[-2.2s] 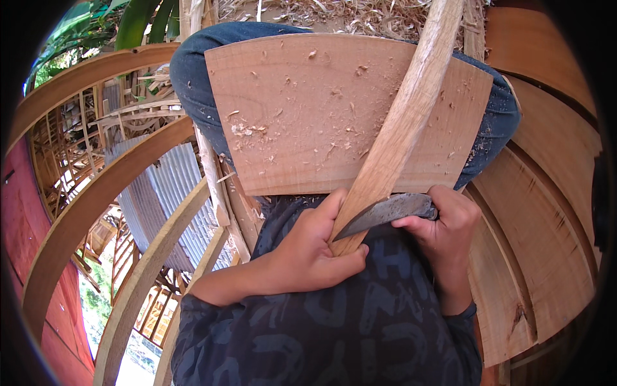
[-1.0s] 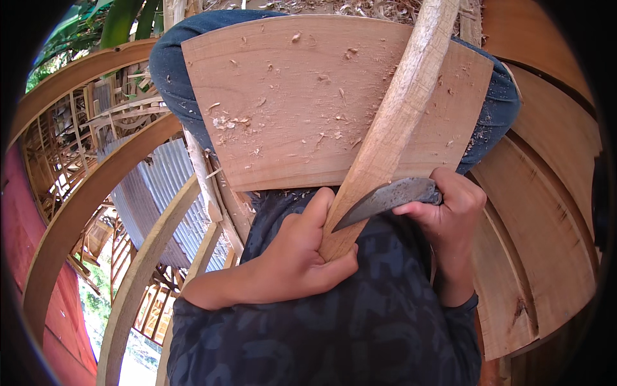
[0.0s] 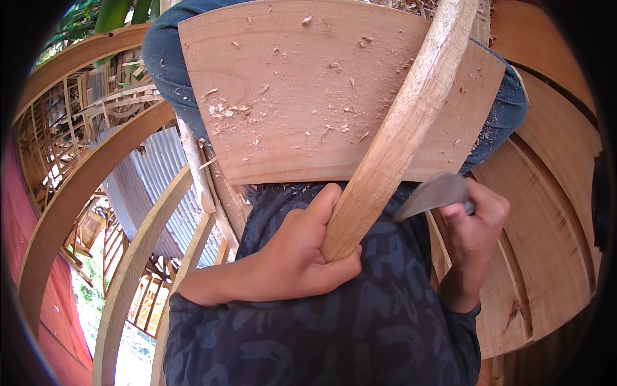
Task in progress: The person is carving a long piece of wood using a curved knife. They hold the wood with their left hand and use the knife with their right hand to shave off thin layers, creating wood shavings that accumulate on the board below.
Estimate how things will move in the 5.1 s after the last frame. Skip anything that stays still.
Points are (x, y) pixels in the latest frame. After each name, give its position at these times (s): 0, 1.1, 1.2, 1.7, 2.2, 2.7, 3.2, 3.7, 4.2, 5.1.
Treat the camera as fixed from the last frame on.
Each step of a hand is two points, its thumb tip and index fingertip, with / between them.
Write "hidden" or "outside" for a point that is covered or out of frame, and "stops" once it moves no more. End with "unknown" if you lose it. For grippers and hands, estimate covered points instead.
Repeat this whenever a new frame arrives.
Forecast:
long wooden stick: (405, 125) (397, 124) (388, 125) (397, 124) (397, 123) (400, 121) (403, 125) (400, 123) (401, 122) (390, 128)
curved knife: (439, 191) (416, 181) (453, 132) (396, 187) (434, 192) (511, 150) (424, 177) (398, 183) (477, 94) (473, 159)
left hand: (360, 253)/(351, 214) (355, 257)/(369, 179) (349, 269)/(367, 195) (359, 252)/(369, 183) (358, 253)/(366, 185) (350, 252)/(354, 181) (362, 242)/(357, 195) (362, 242)/(357, 192) (352, 252)/(354, 173) (352, 253)/(360, 186)
right hand: (427, 208)/(453, 198) (400, 193)/(457, 189) (438, 159)/(471, 173) (383, 209)/(443, 198) (423, 205)/(444, 207) (501, 162)/(494, 187) (412, 187)/(458, 186) (391, 199)/(440, 188) (469, 112)/(481, 150) (465, 172)/(463, 170)

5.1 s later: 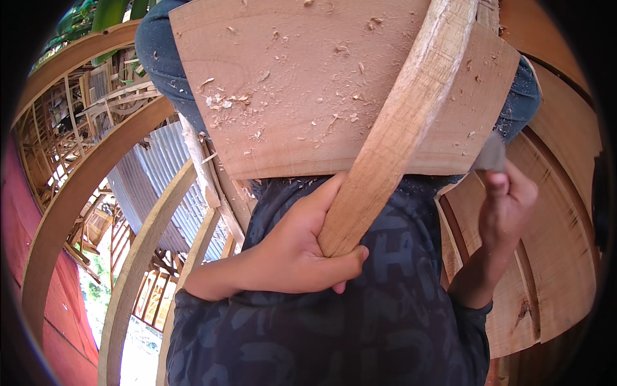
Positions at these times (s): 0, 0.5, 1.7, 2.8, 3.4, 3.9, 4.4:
long wooden stick: (405, 118) (407, 124) (400, 120) (402, 113) (390, 110) (386, 107) (385, 106)
curved knife: (492, 154) (502, 83) (466, 106) (390, 179) (455, 107) (426, 118) (423, 99)
left hand: (363, 254)/(372, 181) (361, 265)/(371, 197) (358, 254)/(369, 185) (359, 253)/(372, 180) (349, 262)/(330, 232) (359, 249)/(346, 228) (357, 213)/(358, 226)
right hand: (485, 168)/(480, 166) (501, 102)/(505, 145) (457, 129)/(483, 156) (406, 185)/(438, 180) (448, 131)/(446, 143) (401, 148)/(394, 156) (399, 140)/(386, 157)

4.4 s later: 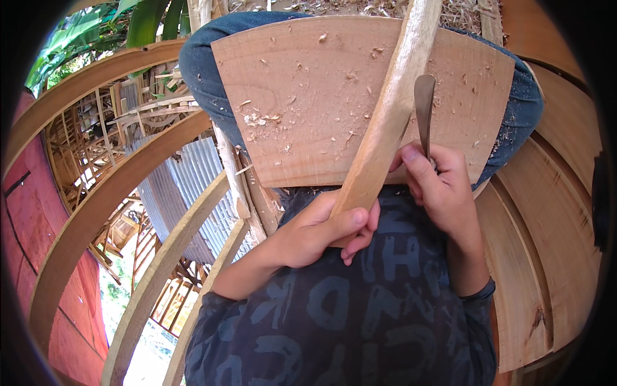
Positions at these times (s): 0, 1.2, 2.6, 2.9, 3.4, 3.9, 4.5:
long wooden stick: (389, 123) (382, 116) (396, 129) (403, 132) (409, 133) (411, 136) (414, 124)
curved knife: (424, 114) (399, 182) (477, 117) (404, 207) (499, 155) (481, 129) (442, 172)
left hand: (366, 209)/(370, 226) (352, 212)/(334, 177) (364, 241)/(355, 194) (372, 242)/(360, 195) (372, 247)/(359, 201) (374, 249)/(365, 195) (376, 244)/(365, 189)
right hand: (404, 151)/(396, 168) (391, 200)/(426, 191) (453, 144)/(478, 160) (396, 217)/(438, 201) (479, 167)/(485, 181) (458, 160)/(484, 173) (440, 166)/(471, 173)

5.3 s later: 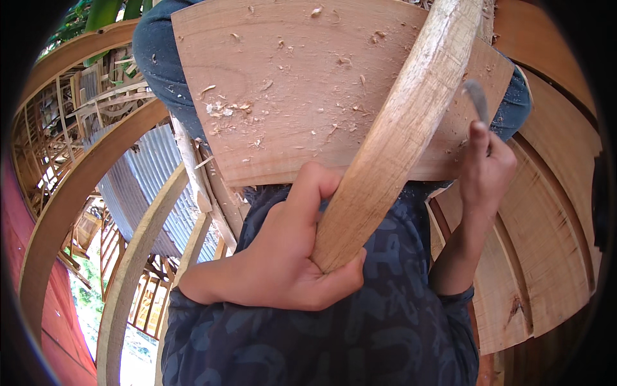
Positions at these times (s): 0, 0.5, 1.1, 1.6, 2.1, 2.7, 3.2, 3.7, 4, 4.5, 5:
long wooden stick: (409, 122) (393, 122) (392, 129) (408, 134) (404, 132) (412, 132) (410, 128) (414, 129) (397, 123) stops
curved knife: (479, 101) (397, 177) (383, 216) (416, 207) (516, 156) (495, 154) (512, 116) (500, 102) (391, 176) (408, 150) (468, 78)
left hand: (359, 251)/(349, 192) (347, 235)/(342, 183) (360, 267)/(349, 207) (357, 275)/(362, 192) (352, 273)/(358, 193) (366, 267)/(366, 204) (359, 263)/(358, 204) (360, 269)/(361, 208) (361, 254)/(361, 186) (349, 252)/(350, 178) (347, 263)/(354, 189)
right hand: (462, 134)/(474, 164) (384, 193)/(436, 184) (383, 215)/(424, 192) (392, 228)/(429, 202) (496, 169)/(483, 188) (471, 168)/(467, 179) (510, 130)/(496, 163) (501, 123)/(492, 159) (411, 182)/(444, 178) (416, 150)/(448, 158) (454, 113)/(467, 135)

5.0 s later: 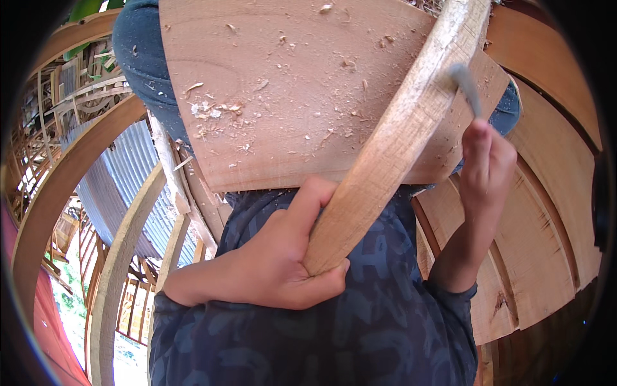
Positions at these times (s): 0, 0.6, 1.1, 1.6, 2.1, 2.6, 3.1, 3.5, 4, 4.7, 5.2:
long wooden stick: (400, 129) (391, 127) (385, 141) (394, 139) (382, 131) (384, 117) (376, 120) (383, 121) (394, 127) (384, 127) (393, 127)
curved knife: (469, 89) (452, 62) (384, 140) (442, 75) (460, 62) (476, 132) (359, 208) (373, 192) (457, 181) (448, 135) (385, 191)
left hand: (341, 272)/(350, 197) (335, 267)/(340, 199) (333, 272)/(337, 209) (331, 271)/(340, 206) (329, 267)/(339, 189) (352, 255)/(348, 175) (353, 239)/(348, 174) (354, 234)/(346, 167) (354, 241)/(346, 189) (356, 235)/(347, 153) (361, 231)/(353, 154)
right hand: (454, 124)/(460, 143) (438, 107)/(458, 132) (421, 141)/(447, 151) (440, 111)/(464, 143) (462, 98)/(469, 138) (445, 133)/(444, 167) (354, 235)/(406, 213) (364, 210)/(426, 201) (448, 193)/(453, 192) (445, 155)/(464, 176) (370, 214)/(424, 201)

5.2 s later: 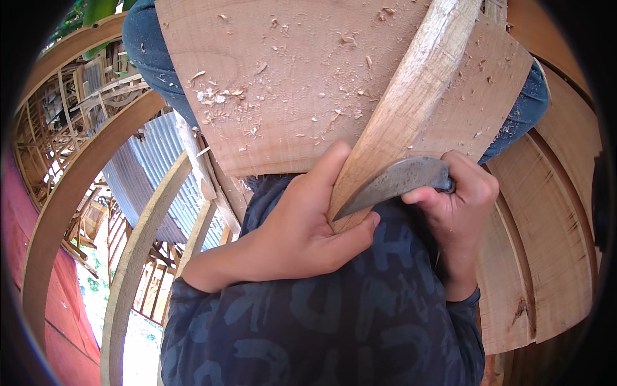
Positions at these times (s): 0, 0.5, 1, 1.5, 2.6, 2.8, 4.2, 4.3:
long wooden stick: (407, 106) (408, 104) (407, 103) (413, 106) (402, 110) (410, 110) (420, 107) (417, 103)
curved knife: (403, 177) (493, 150) (508, 142) (450, 133) (412, 161) (427, 156) (533, 93) (546, 106)
left hand: (374, 218)/(366, 135) (377, 214)/(370, 137) (376, 215)/(368, 142) (375, 216)/(373, 137) (378, 239)/(385, 157) (380, 243)/(392, 165) (364, 245)/(354, 188) (361, 245)/(353, 185)
right hand: (385, 200)/(445, 189) (482, 166)/(485, 165) (495, 157)/(491, 166) (451, 144)/(482, 164) (400, 182)/(454, 172) (414, 163)/(467, 164) (530, 119)/(520, 155) (544, 125)/(532, 158)

